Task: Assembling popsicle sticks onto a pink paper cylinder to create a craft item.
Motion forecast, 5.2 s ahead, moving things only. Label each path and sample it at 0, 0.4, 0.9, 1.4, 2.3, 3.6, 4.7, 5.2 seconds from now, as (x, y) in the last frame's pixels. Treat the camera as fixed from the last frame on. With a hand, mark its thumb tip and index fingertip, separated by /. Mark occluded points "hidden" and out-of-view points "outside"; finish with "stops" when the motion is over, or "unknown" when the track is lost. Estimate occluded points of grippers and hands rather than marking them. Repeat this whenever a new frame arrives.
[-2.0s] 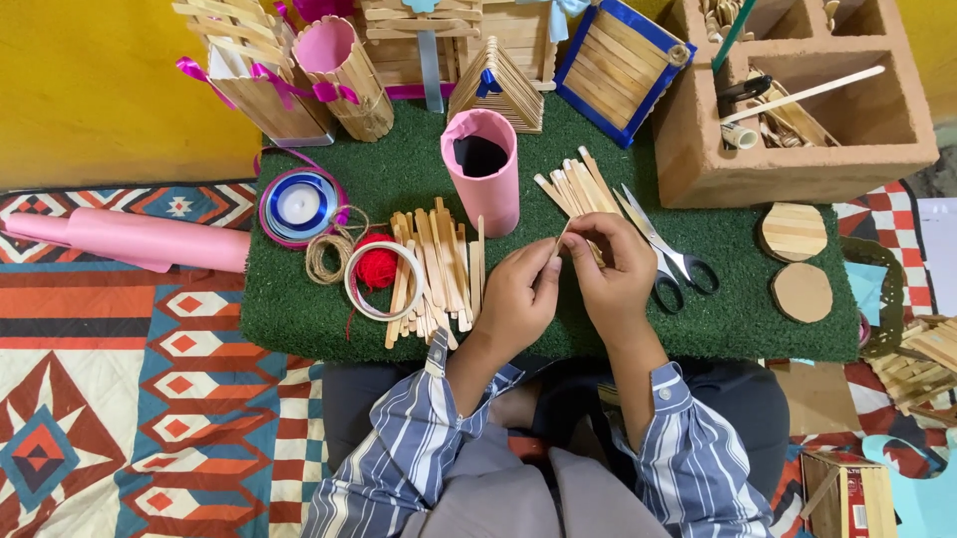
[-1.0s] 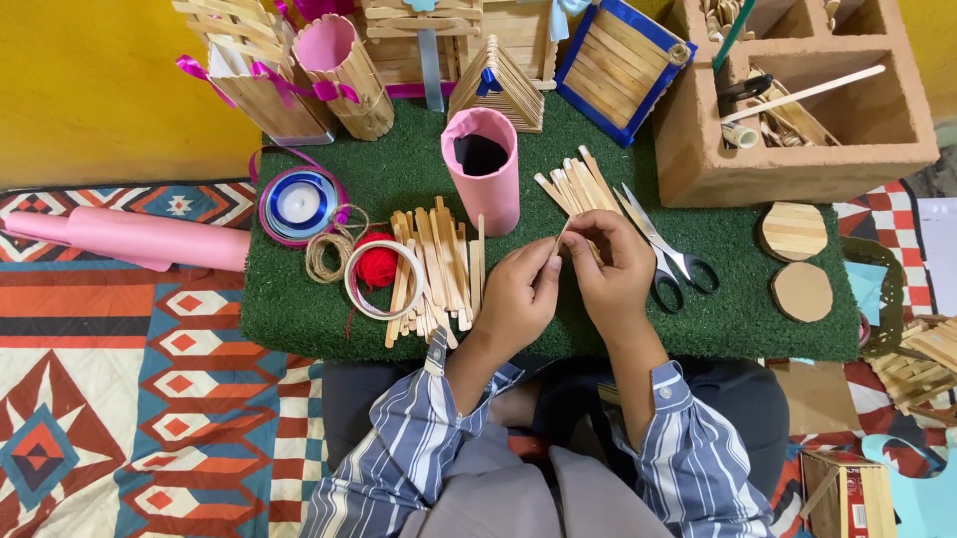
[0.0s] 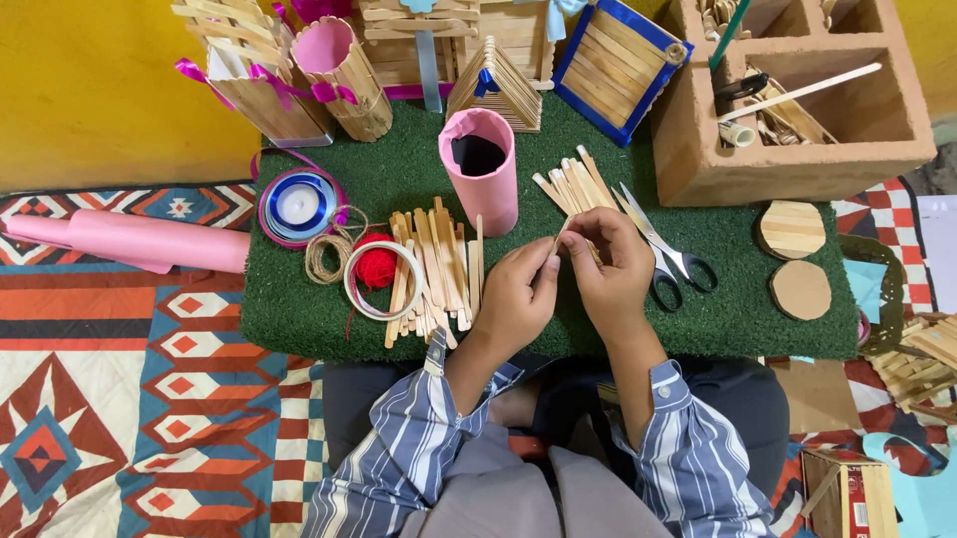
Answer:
wooden popsicle stick: (556, 244) (558, 243) (564, 247) (548, 250) (548, 255) (536, 263) (529, 256) (529, 255)
right hand: (568, 229)/(579, 223) (569, 230)/(577, 229) (583, 222)/(579, 229) (649, 237)/(628, 243) (632, 279)/(626, 277) (580, 261)/(574, 265) (576, 265)/(565, 268) (570, 266)/(571, 270)

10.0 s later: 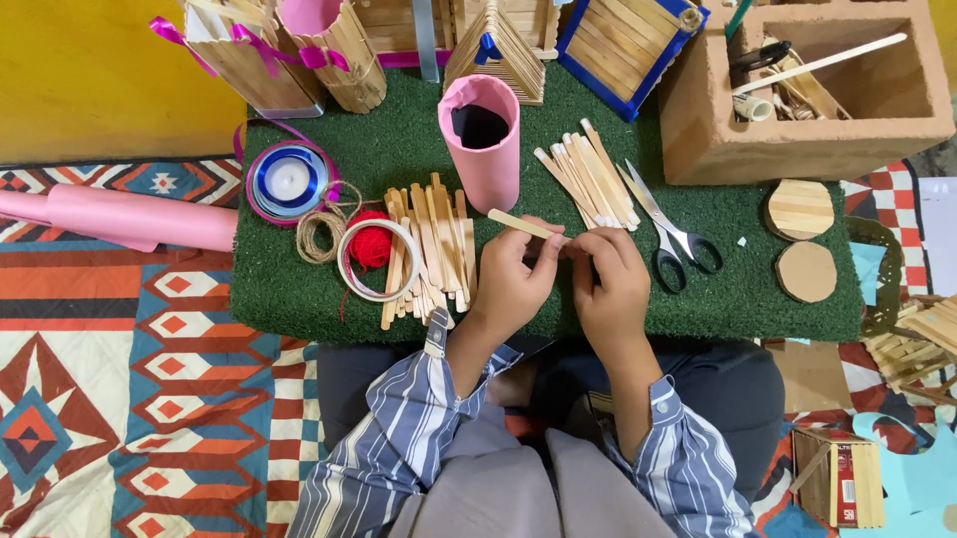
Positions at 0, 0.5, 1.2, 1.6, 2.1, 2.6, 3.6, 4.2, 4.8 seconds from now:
wooden popsicle stick: (532, 229) (533, 230) (531, 230) (527, 219) (544, 227) (555, 228) (765, 235) (762, 255) (773, 229)
left hand: (555, 237)/(563, 236) (555, 238)/(562, 237) (561, 240)/(567, 235) (548, 238)/(555, 227) (549, 236)/(568, 238) (564, 243)/(562, 245) (513, 242)/(513, 238) (471, 289)/(469, 267) (483, 203)/(389, 111)
right hand: (580, 240)/(568, 244) (576, 243)/(566, 245) (582, 242)/(571, 251) (756, 244)/(752, 230) (536, 252)/(557, 227) (554, 220)/(565, 219) (755, 256)/(754, 245) (751, 260)/(749, 249) (750, 242)/(753, 242)

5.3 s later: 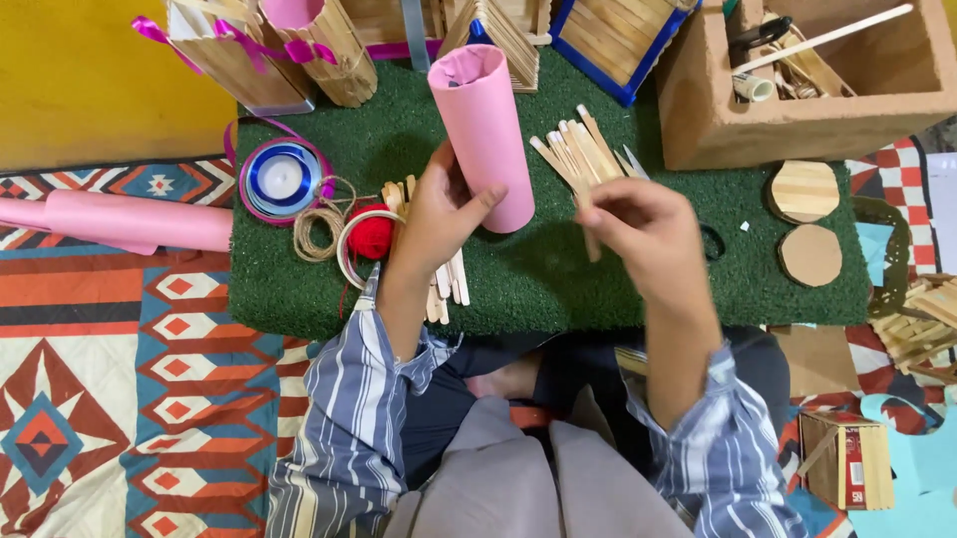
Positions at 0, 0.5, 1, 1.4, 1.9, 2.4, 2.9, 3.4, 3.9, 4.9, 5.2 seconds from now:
wooden popsicle stick: (586, 220) (540, 196) (614, 205) (762, 212) (775, 249) (609, 220) (590, 167) (561, 186) (540, 192) (640, 152) (559, 201)
pink paper cylinder: (483, 139) (487, 143) (502, 158) (506, 156) (504, 154) (502, 155) (499, 151) (466, 135) (459, 137) (460, 142) (496, 161)
left hand: (508, 191)/(477, 133) (506, 197)/(480, 138) (510, 210)/(489, 151) (508, 209)/(494, 151) (506, 208)/(494, 148) (512, 201)/(480, 128) (512, 203)/(480, 130) (460, 168)/(450, 129) (468, 173)/(450, 132) (485, 205)/(447, 134) (518, 227)/(474, 133)
right hand: (583, 215)/(586, 206) (536, 195)/(545, 181) (614, 190)/(618, 183) (758, 218)/(757, 220) (766, 239)/(757, 221) (597, 214)/(605, 196) (599, 148)/(649, 102) (536, 198)/(536, 168) (515, 189)/(522, 193) (640, 156)/(672, 115) (557, 206)/(565, 182)

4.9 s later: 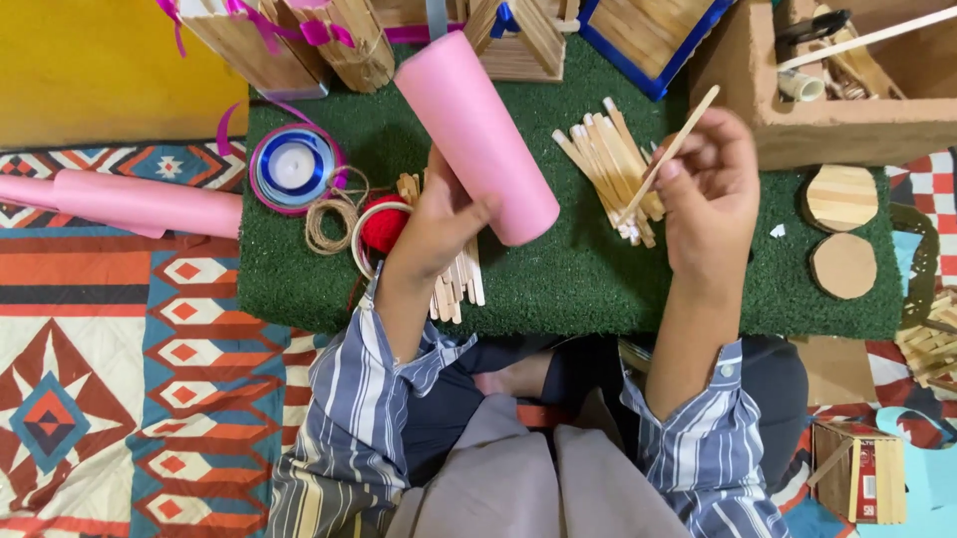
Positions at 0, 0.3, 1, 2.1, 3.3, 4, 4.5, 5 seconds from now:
wooden popsicle stick: (668, 154) (578, 202) (551, 206) (546, 199) (527, 186) stops
pink paper cylinder: (477, 139) (515, 160) (516, 155) (515, 155) (500, 151) stops
left hand: (499, 204)/(461, 126) (533, 228)/(490, 126) (534, 229)/(491, 124) (544, 234)/(493, 124) (528, 222)/(477, 124) (538, 227)/(481, 126) (528, 232)/(494, 126) (532, 230)/(492, 126)
right hand: (668, 158)/(705, 115) (575, 208)/(585, 183) (560, 211)/(564, 193) (550, 195)/(554, 179) (540, 227)/(540, 195) (533, 234)/(533, 188) (535, 213)/(522, 158) (552, 209)/(539, 141)

